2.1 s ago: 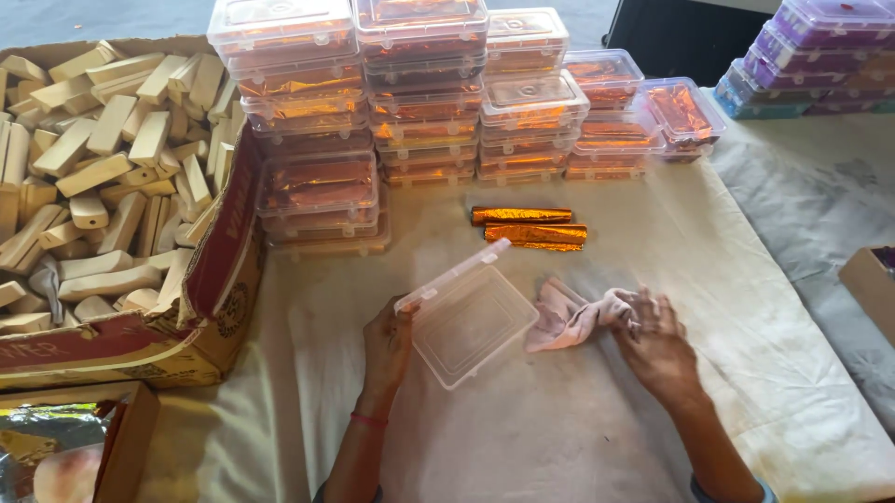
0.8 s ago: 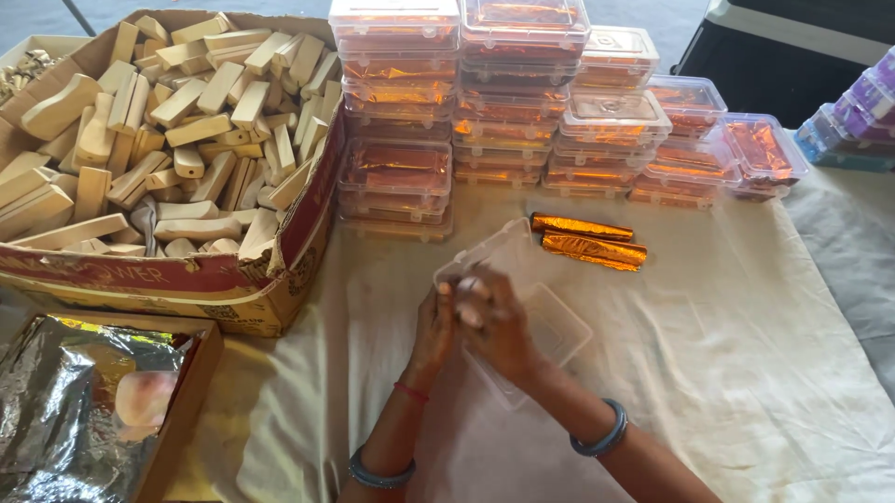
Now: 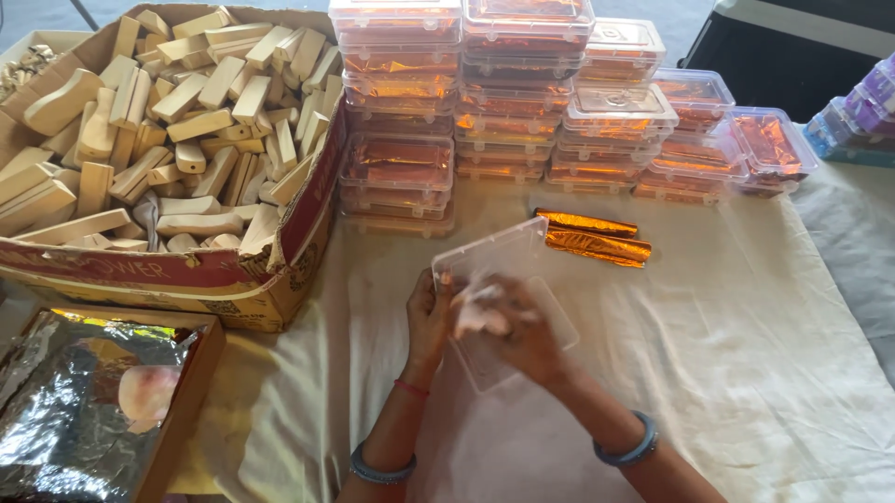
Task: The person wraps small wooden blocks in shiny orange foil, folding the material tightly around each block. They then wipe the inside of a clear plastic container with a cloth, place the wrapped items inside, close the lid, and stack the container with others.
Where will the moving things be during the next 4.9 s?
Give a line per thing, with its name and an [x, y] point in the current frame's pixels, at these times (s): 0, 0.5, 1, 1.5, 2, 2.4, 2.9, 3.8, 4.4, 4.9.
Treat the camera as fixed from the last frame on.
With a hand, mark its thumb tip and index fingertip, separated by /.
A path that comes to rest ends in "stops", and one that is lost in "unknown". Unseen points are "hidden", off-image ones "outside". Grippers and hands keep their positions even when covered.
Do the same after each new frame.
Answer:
clear plastic container with hinged lid: [503, 305] [483, 300] [485, 299] [505, 300] [508, 301] [494, 300] [502, 302] [479, 305] [447, 281] [439, 277]
pale pink cloth: [480, 310] [496, 319] [473, 323] [456, 260] [471, 262] [478, 294] [473, 300] [557, 309] [534, 321] [484, 357]
left hand: [445, 277]/[458, 277] [443, 277]/[444, 275] [438, 277]/[438, 272] [446, 274]/[459, 266] [446, 277]/[463, 272] [429, 272]/[448, 259] [434, 273]/[448, 257] [397, 268]/[426, 262] [360, 282]/[392, 270] [353, 287]/[382, 268]
right hand: [481, 326]/[476, 306] [502, 327]/[505, 297] [476, 337]/[472, 301] [466, 269]/[471, 239] [476, 276]/[475, 248] [507, 296]/[484, 274] [495, 306]/[483, 283] [567, 326]/[548, 292] [527, 337]/[537, 297] [493, 389]/[494, 340]

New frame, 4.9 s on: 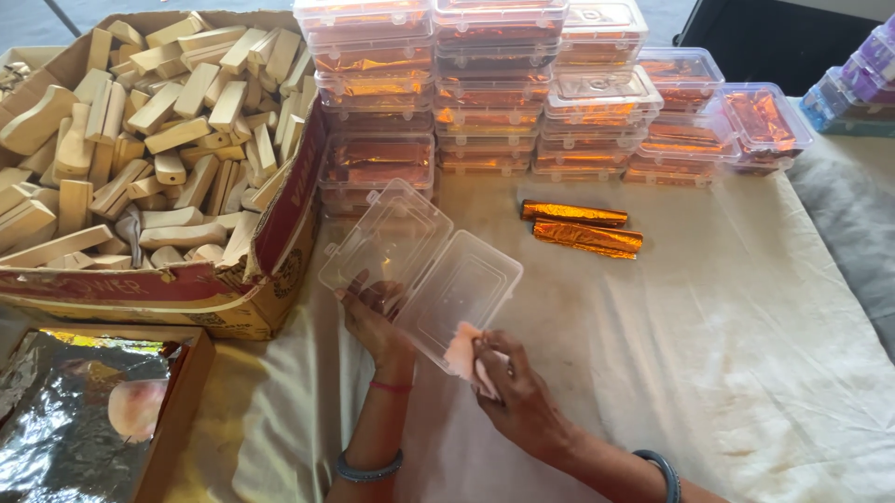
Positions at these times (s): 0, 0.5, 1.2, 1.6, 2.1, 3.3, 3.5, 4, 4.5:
clear plastic container with hinged lid: [424, 277] [447, 288] [492, 288] [492, 288] [493, 290] [489, 293] [490, 295] [493, 304] [498, 308]
pale pink cloth: [470, 356] [609, 329] [747, 346] stops
orange foil-wrapped block: [587, 239] [587, 239] [587, 239] [587, 239] [577, 233] [517, 330] [496, 324] [486, 306] [505, 306]
left hand: [336, 292]/[367, 271] [360, 281]/[389, 266] [432, 265]/[412, 248] [447, 292]/[422, 262] [454, 295]/[423, 260] [440, 288]/[423, 259] [440, 285]/[426, 261] [462, 294]/[432, 266] [471, 308]/[467, 291]
right hand: [480, 388]/[479, 339] [635, 334]/[625, 304] [559, 319]/[558, 298] [598, 253]/[597, 241] [592, 244]/[592, 227] [542, 343]/[525, 318] [517, 331]/[503, 309] [504, 313]/[498, 293] [548, 311]/[551, 292]

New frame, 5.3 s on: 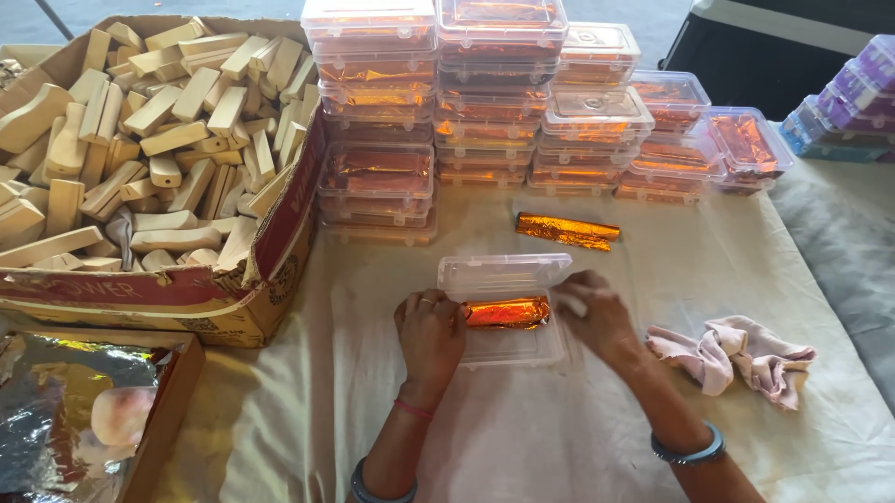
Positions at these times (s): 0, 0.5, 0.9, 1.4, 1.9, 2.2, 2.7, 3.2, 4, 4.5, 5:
orange foil-wrapped block: [568, 231] [564, 231] [557, 240] [594, 261] [553, 354] [497, 337] stops
left hand: [462, 308]/[458, 308] [440, 296]/[440, 291] [440, 296]/[440, 293] [444, 300]/[440, 291] [438, 291]/[438, 293] [448, 295]/[443, 298] [475, 333]/[473, 328] [475, 322]/[470, 317] [464, 320]/[462, 308] stops
right hand: [559, 307]/[556, 290] [585, 222]/[582, 215] [580, 248]/[580, 238] [615, 284]/[625, 264] [581, 370]/[572, 343] [519, 350]/[518, 322] [537, 341]/[533, 323] [549, 326]/[550, 321] [554, 316]/[550, 304] [548, 308]/[546, 303] [546, 316]/[544, 305]

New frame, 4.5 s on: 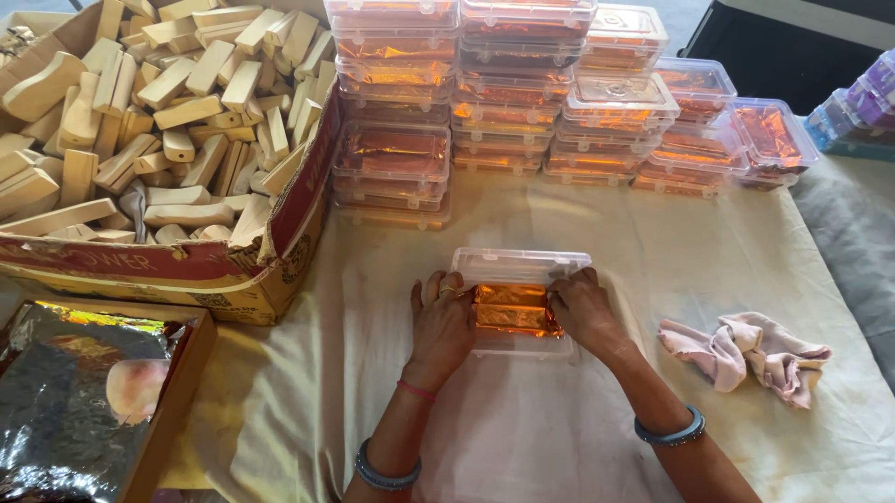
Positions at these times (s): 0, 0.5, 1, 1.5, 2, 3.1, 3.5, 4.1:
left hand: [473, 309]/[472, 292] [471, 308]/[473, 293] [472, 307]/[474, 288] [476, 305]/[476, 292] [485, 338]/[481, 316] [475, 310]/[471, 302] [477, 309]/[472, 302] [432, 274]/[431, 254]
right hand: [554, 297]/[553, 291] [553, 304]/[552, 293] [549, 298]/[549, 296] [555, 306]/[559, 293] [548, 347]/[548, 309] [552, 314]/[551, 304] [557, 317]/[552, 305] [594, 285]/[602, 249]

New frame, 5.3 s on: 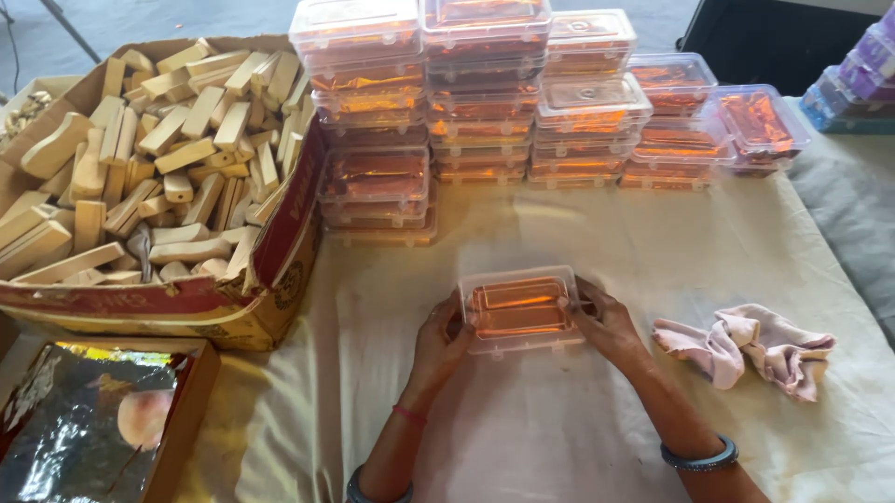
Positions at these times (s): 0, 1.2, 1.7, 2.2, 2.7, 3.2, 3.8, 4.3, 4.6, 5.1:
clear plastic container with hinged lid: [520, 309] [532, 281] [535, 261] [413, 165] [378, 157] [368, 158] [358, 155] stops
pale pink cloth: [744, 347] [744, 347] [744, 347] [744, 347] [744, 347] [744, 347] [744, 347] [744, 347] [727, 352] [689, 333]
orange foil-wrapped block: [519, 295] [531, 267] [534, 248] [413, 153] [378, 147] [369, 149] [361, 145] stops
orange foil-wrapped block: [522, 320] [533, 290] [533, 271] [412, 174] [378, 166] [369, 167] [361, 164] stops
left hand: [473, 321]/[459, 291] [491, 292]/[470, 264] [459, 279]/[475, 268] [486, 282]/[497, 279] [493, 284]/[504, 286] [496, 286]/[506, 289] [501, 293]/[510, 294] [501, 300]/[509, 298] [499, 305]/[506, 298] [507, 321]/[509, 311]
right hand: [561, 301]/[568, 279] [581, 286]/[580, 269] [590, 281]/[590, 260] [467, 169]/[473, 157] [413, 162]/[435, 155] [412, 166]/[433, 149] [412, 198]/[402, 161] [685, 321]/[705, 285] [735, 335]/[774, 312] [670, 345]/[674, 322]

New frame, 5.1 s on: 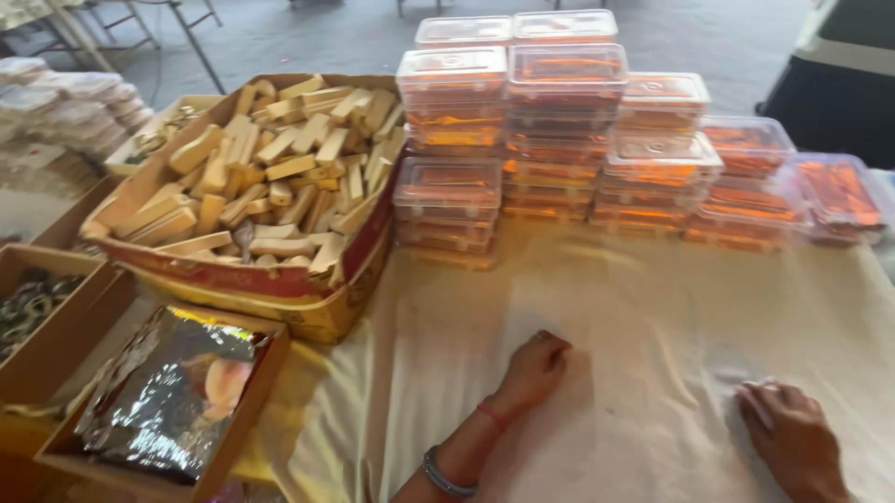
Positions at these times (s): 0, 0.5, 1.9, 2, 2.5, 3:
pale pink cloth: [759, 395] [680, 349] [692, 358] [689, 357] [680, 339] [677, 345]
left hand: [563, 357]/[566, 347] [335, 200]/[342, 185] [334, 177]/[318, 145] [326, 183]/[322, 160] [303, 242]/[294, 231] [347, 159]/[320, 153]
right hand: [737, 407]/[743, 384] [670, 355]/[676, 336] [684, 373]/[687, 358] [684, 373]/[687, 357] [669, 358]/[671, 334] [671, 363]/[672, 338]

